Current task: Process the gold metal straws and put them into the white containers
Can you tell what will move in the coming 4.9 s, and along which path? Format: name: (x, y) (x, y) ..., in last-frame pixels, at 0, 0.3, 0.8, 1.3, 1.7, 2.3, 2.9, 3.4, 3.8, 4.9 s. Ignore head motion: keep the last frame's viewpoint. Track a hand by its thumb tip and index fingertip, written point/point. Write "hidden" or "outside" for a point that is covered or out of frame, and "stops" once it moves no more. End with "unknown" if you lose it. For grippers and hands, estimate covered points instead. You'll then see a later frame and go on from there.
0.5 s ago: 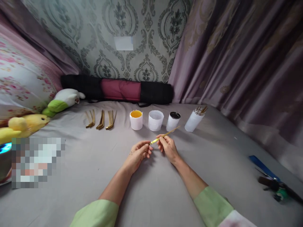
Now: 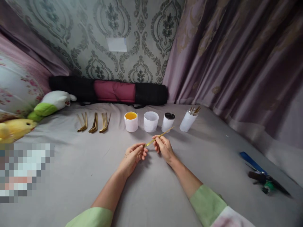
gold metal straw: (158, 137) (158, 137) (157, 138) (157, 138) (157, 138) (158, 139) (169, 135) (204, 115) (220, 101) (207, 106)
right hand: (157, 138)/(153, 138) (161, 135)/(157, 136) (169, 132)/(163, 132) (173, 131)/(167, 131) (175, 130)/(170, 131) (178, 129)/(172, 131) (193, 124)/(187, 127) (241, 104)/(232, 108) (263, 89)/(251, 95) (223, 93)/(218, 97)

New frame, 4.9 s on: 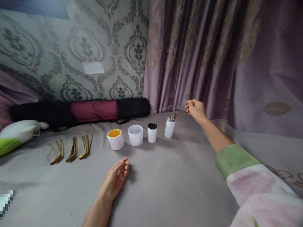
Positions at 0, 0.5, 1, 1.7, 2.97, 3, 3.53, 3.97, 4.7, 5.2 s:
gold metal straw: (179, 112) (175, 115) (174, 117) (173, 117) hidden hidden hidden hidden hidden hidden
left hand: (125, 163)/(127, 158) (125, 162)/(127, 158) (125, 162)/(127, 158) (123, 160)/(126, 158) (123, 160)/(125, 158) (123, 160)/(125, 158) (123, 159)/(125, 158) (123, 159)/(125, 158) (103, 156)/(102, 155) (83, 155)/(83, 154)
right hand: (188, 100)/(186, 104) (180, 106)/(179, 109) (176, 112)/(174, 114) (176, 114)/(175, 114) (180, 121)/(179, 123) (179, 122)/(179, 124) (151, 142)/(151, 146) unknown

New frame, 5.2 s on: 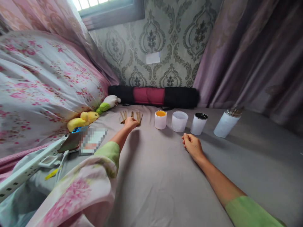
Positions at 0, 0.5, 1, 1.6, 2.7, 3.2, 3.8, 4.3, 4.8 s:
gold metal straw: hidden hidden hidden hidden hidden hidden (141, 117) (144, 118) (148, 119)

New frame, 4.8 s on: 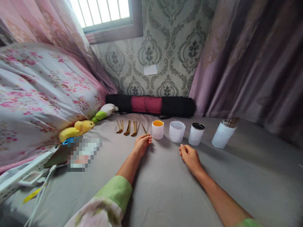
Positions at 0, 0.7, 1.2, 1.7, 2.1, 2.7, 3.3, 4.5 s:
gold metal straw: (144, 129) (145, 127) (149, 125) (158, 125) (165, 127) (174, 138) (180, 142) (182, 146)
left hand: (150, 137)/(150, 135) (153, 140)/(153, 137) (156, 143)/(158, 139) (161, 147)/(163, 142) (163, 148)/(166, 145) (166, 153)/(169, 149) (165, 154)/(169, 151) (164, 153)/(168, 153)

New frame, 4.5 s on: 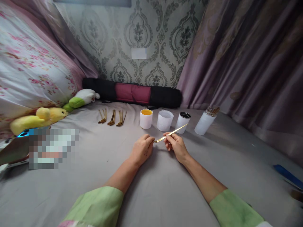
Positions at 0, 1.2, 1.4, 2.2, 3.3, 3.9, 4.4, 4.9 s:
gold metal straw: (171, 133) (172, 134) (172, 134) (168, 136) (178, 127) (196, 113) (200, 105) (196, 104)
left hand: (153, 141)/(156, 141) (160, 146)/(162, 144) (160, 148)/(162, 145) (159, 148)/(160, 144) (155, 142)/(157, 141) stops
right hand: (167, 134)/(164, 135) (170, 135)/(167, 136) (169, 136)/(167, 137) (181, 121)/(177, 125) (195, 110)/(191, 114) (216, 95)/(212, 99) (218, 86)/(214, 92) (214, 82)/(209, 88)

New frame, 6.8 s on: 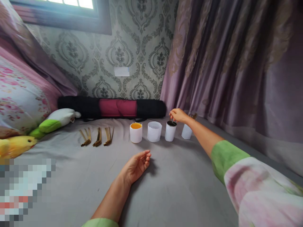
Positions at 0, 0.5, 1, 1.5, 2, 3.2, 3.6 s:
right hand: (171, 113)/(170, 116) (171, 117)/(169, 116) (172, 118)/(169, 117) (173, 118)/(171, 117) (174, 117)/(172, 116) (166, 131)/(164, 137) (159, 140)/(157, 146)

